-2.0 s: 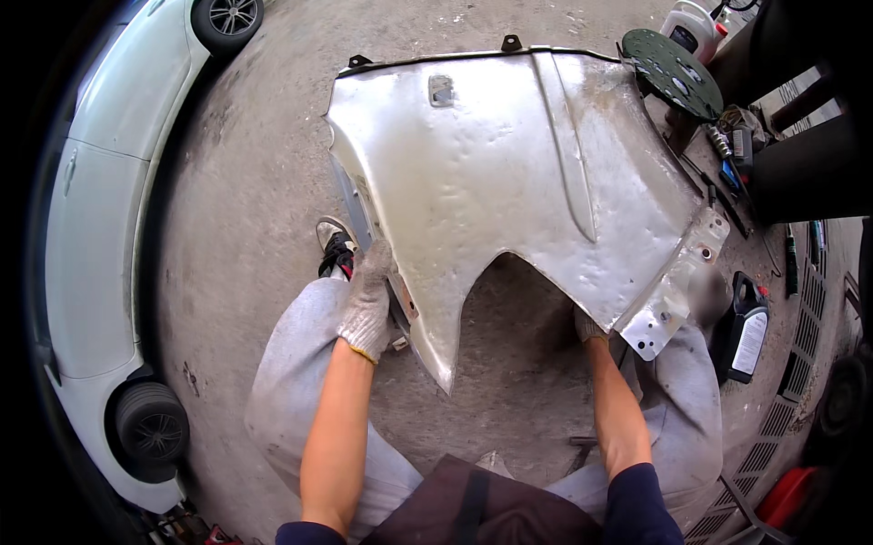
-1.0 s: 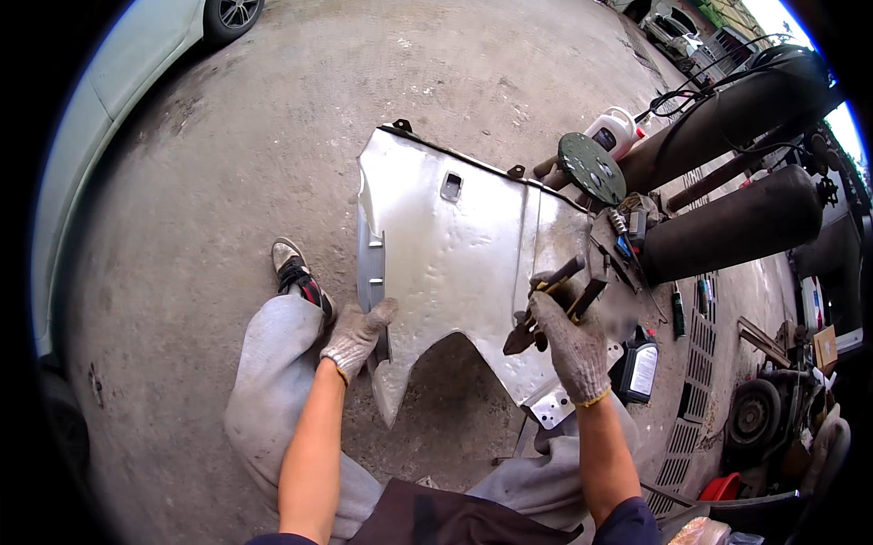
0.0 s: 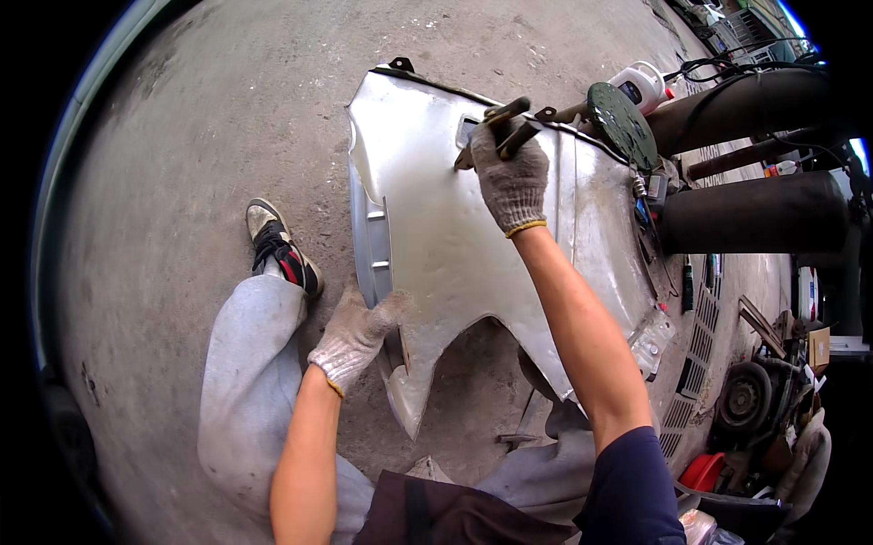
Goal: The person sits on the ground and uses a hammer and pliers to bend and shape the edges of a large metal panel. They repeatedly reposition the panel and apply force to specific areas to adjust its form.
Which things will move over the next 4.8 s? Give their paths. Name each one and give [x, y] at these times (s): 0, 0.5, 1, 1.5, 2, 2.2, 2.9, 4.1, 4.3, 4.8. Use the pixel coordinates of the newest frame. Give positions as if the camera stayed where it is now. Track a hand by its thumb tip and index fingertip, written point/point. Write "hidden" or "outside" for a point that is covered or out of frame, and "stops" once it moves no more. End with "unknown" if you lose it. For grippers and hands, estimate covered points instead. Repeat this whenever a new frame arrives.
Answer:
silver metal car fender panel: [477, 243] [487, 237] [503, 226] [486, 232] [487, 240] [486, 241] [500, 248] stops
pliers with yellow-black handles: [488, 139] [531, 231] [493, 239] [488, 440] [438, 445] [431, 441] [425, 435] [429, 435] [428, 444] [469, 436]
left hand: [411, 296]/[385, 271] [386, 286]/[383, 286] [384, 265]/[386, 275] [381, 271]/[369, 263] [387, 272]/[374, 262] [388, 278]/[380, 263] [385, 283]/[383, 276] [391, 280]/[390, 276] [387, 277]/[379, 272] [362, 287]/[353, 270]
right hand: [482, 125]/[489, 129] [558, 235]/[555, 215] [500, 243]/[488, 253] [494, 479]/[480, 449] [450, 497]/[431, 449] [436, 486]/[423, 444] [421, 478]/[408, 451] [423, 466]/[387, 460] [421, 494]/[388, 472] [444, 471]/[437, 459]

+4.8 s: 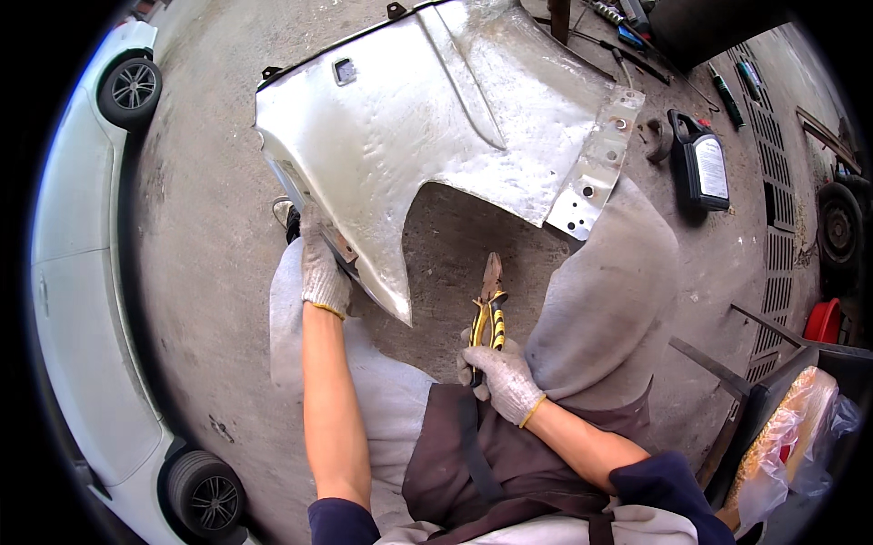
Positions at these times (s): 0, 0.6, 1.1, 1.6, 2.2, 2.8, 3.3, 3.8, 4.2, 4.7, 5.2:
silver metal car fender panel: [430, 123] [431, 118] [451, 110] [471, 117] [434, 114] [437, 113] [437, 113] [437, 113] [437, 113] [453, 125] [463, 120]
pliers with yellow-black handles: [488, 307] [485, 307] [563, 372] hidden hidden [614, 360] [487, 287] [510, 232] [465, 277] [437, 254] [439, 255]
hammer with black-yellow grip: hidden hidden [698, 355] hidden hidden [593, 406] [528, 399] [319, 187] [339, 189] [348, 194] [346, 195]
left hand: [308, 204]/[331, 202] [329, 227]/[339, 219] [376, 275]/[385, 277] [397, 266]/[399, 265] [393, 289]/[402, 287] [612, 469]/[642, 468] [540, 407]/[568, 416] [310, 144]/[267, 153] [332, 147]/[293, 159] [353, 157]/[367, 171] [335, 152]/[354, 178]
right hand: [467, 350]/[465, 340] [476, 358]/[479, 353] [557, 437]/[569, 371] [604, 316]/[604, 324] [615, 311]/[621, 315] [602, 413]/[604, 385] [493, 347]/[502, 344] [496, 275]/[488, 263] [459, 312]/[461, 293] [430, 282]/[431, 268] [435, 284]/[435, 270]

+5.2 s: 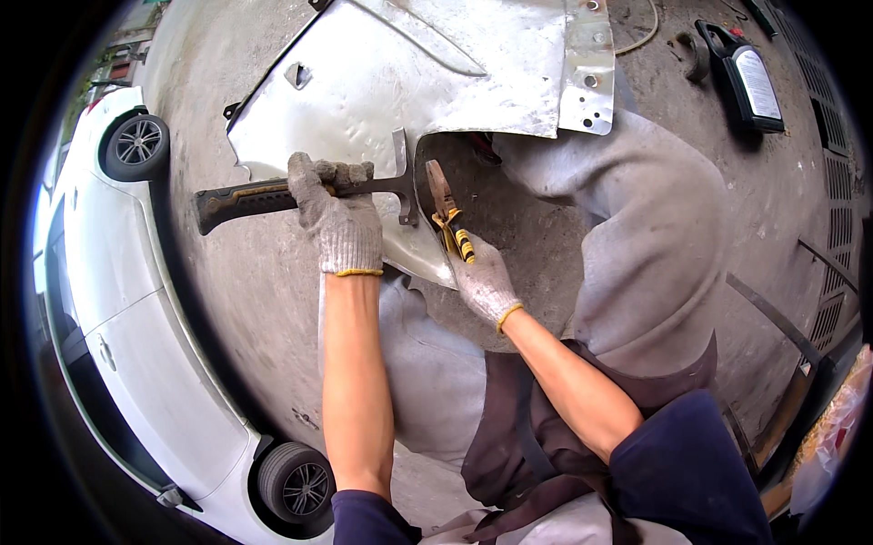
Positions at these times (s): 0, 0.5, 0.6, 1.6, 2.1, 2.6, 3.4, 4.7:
silver metal car fender panel: [416, 79] [408, 85] [405, 90] [411, 82] [417, 78] [379, 70] [426, 274] [350, 297]
pliers with yellow-black handles: [449, 221] [470, 226] [470, 223] [457, 212] [475, 204] [480, 195] [589, 419] [550, 425]
hammer with black-yellow grip: [311, 193] [317, 207] [321, 200] [313, 180] [323, 172] [325, 170] [379, 374] [367, 414]
left hand: [293, 157]/[320, 173] [300, 175]/[328, 188] [298, 169]/[327, 184] [308, 141]/[328, 169] [320, 128]/[339, 158] [324, 128]/[342, 156] [367, 324]/[398, 368] [340, 385]/[371, 407]
right hand: [448, 252]/[449, 237] [463, 255]/[465, 248] [465, 254]/[469, 251] [457, 233]/[465, 230] [467, 230]/[472, 231] [475, 263]/[471, 239] [564, 493]/[570, 461] [538, 503]/[553, 451]

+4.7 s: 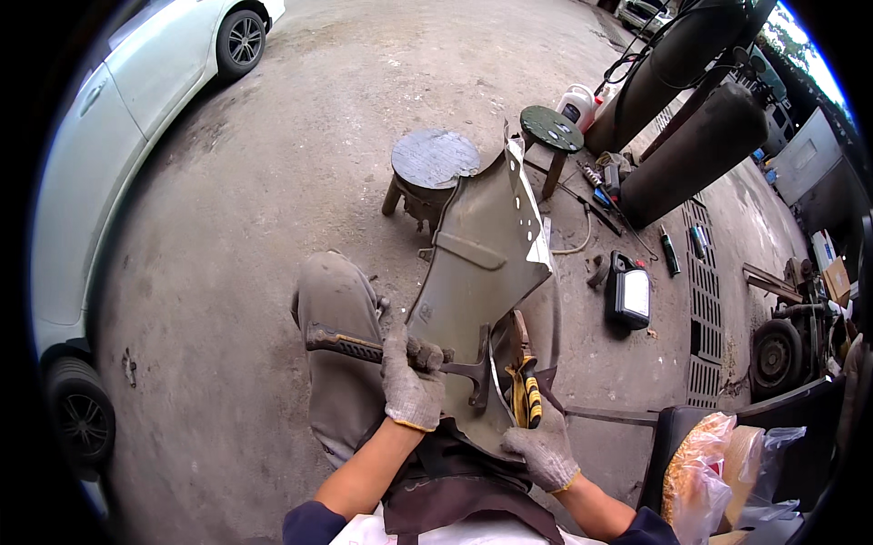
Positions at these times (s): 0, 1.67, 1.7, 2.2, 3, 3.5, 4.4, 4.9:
silver metal car fender panel: [475, 279] [491, 245] [488, 244] [493, 252] [490, 251] [478, 262] stops
pliers with yellow-black handles: [525, 372] [531, 345] [527, 345] [530, 345] [561, 339] [562, 322] [549, 321] [550, 341]
hammer with black-yellow grip: [398, 357] [403, 316] [404, 315] [414, 312] [419, 301] stops
left hand: [399, 327]/[406, 354] [403, 296]/[423, 314] [404, 294]/[423, 313] [449, 308]/[462, 318] [456, 300]/[469, 308] stops
right hand: [507, 436]/[512, 407] [509, 410]/[518, 369] [506, 410]/[517, 368] [509, 410]/[522, 364] [581, 368]/[583, 335] [596, 326]/[589, 324] [586, 339]/[586, 315] [588, 348]/[580, 352]

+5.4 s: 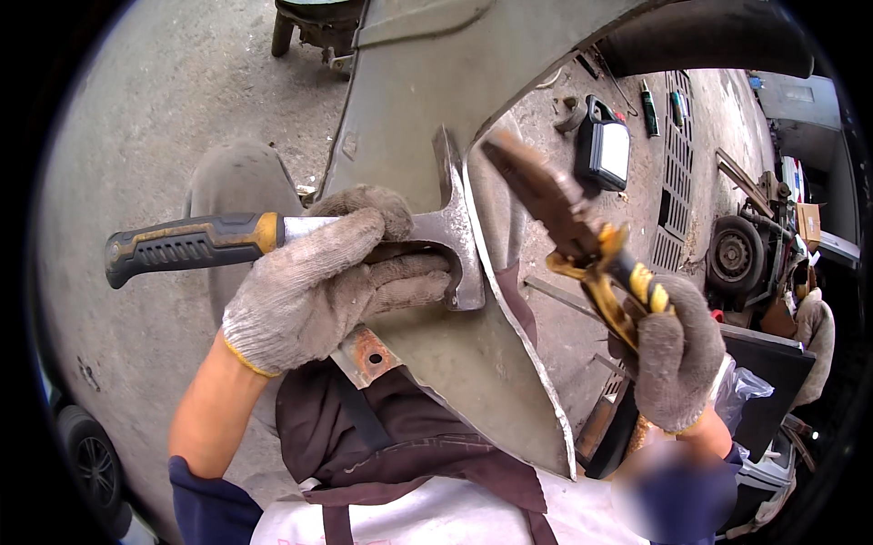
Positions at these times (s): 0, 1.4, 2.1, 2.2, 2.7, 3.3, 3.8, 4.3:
silver metal car fender panel: [416, 129] [394, 149] [411, 155] [408, 149] [403, 151] [403, 145] [403, 134] [411, 148]
pliers with yellow-black handles: [593, 256] [569, 262] [632, 259] [569, 277] [575, 277] [627, 242] [586, 274] [635, 272]
hammer with black-yellow grip: [291, 232] [291, 226] [297, 224] [296, 230] [294, 232] [288, 215] [283, 253] [289, 249]
left hand: [360, 215]/[396, 213] [361, 214]/[401, 210] [347, 202]/[385, 205] [349, 210]/[387, 212] [347, 207]/[386, 207] [345, 198]/[384, 196] [364, 236]/[395, 222] [362, 232]/[401, 221]
right hand: [622, 314]/[623, 291] [655, 295]/[647, 299] [645, 336]/[664, 315] [633, 350]/[650, 317] [648, 337]/[653, 322] [648, 312]/[656, 319] [661, 335]/[671, 325] [671, 345]/[683, 331]

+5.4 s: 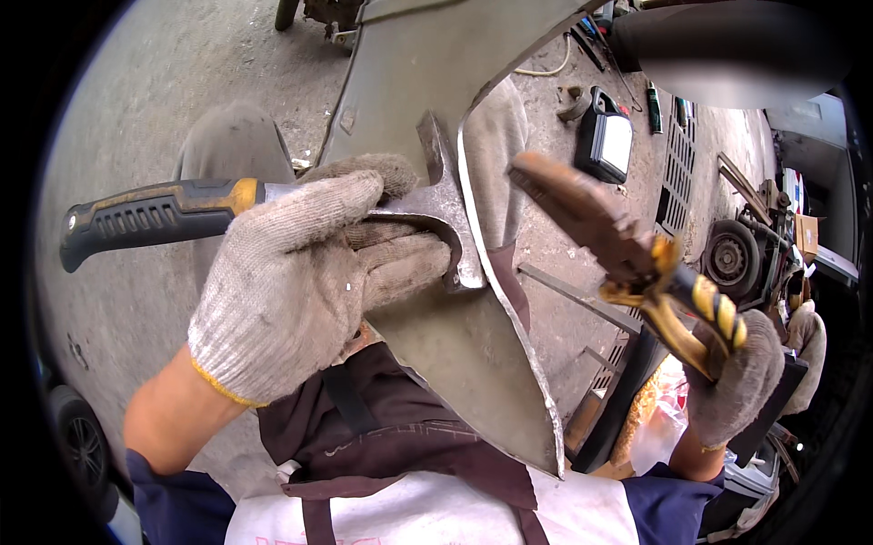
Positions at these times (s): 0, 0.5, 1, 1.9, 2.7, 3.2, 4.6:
silver metal car fender panel: [402, 109] [408, 118] [402, 118] [406, 112] [417, 112] [425, 109] [405, 132]
pliers with yellow-black handles: [648, 275] [650, 280] [634, 279] [606, 290] [624, 270] [585, 279] [639, 267]
hammer with black-yellow grip: [270, 200] [279, 198] [276, 199] [273, 203] [276, 196] [270, 209] [282, 226]
left hand: [346, 174]/[397, 176] [351, 184]/[394, 181] [347, 182]/[391, 178] [346, 180]/[391, 177] [354, 179]/[406, 176] [362, 182]/[413, 184] [420, 225]/[424, 220]
right hand: [689, 353]/[712, 329] [682, 363]/[701, 332] [681, 354]/[703, 328] [680, 346]/[702, 328] [688, 344]/[717, 325] [680, 345]/[707, 316] [699, 336]/[726, 307]

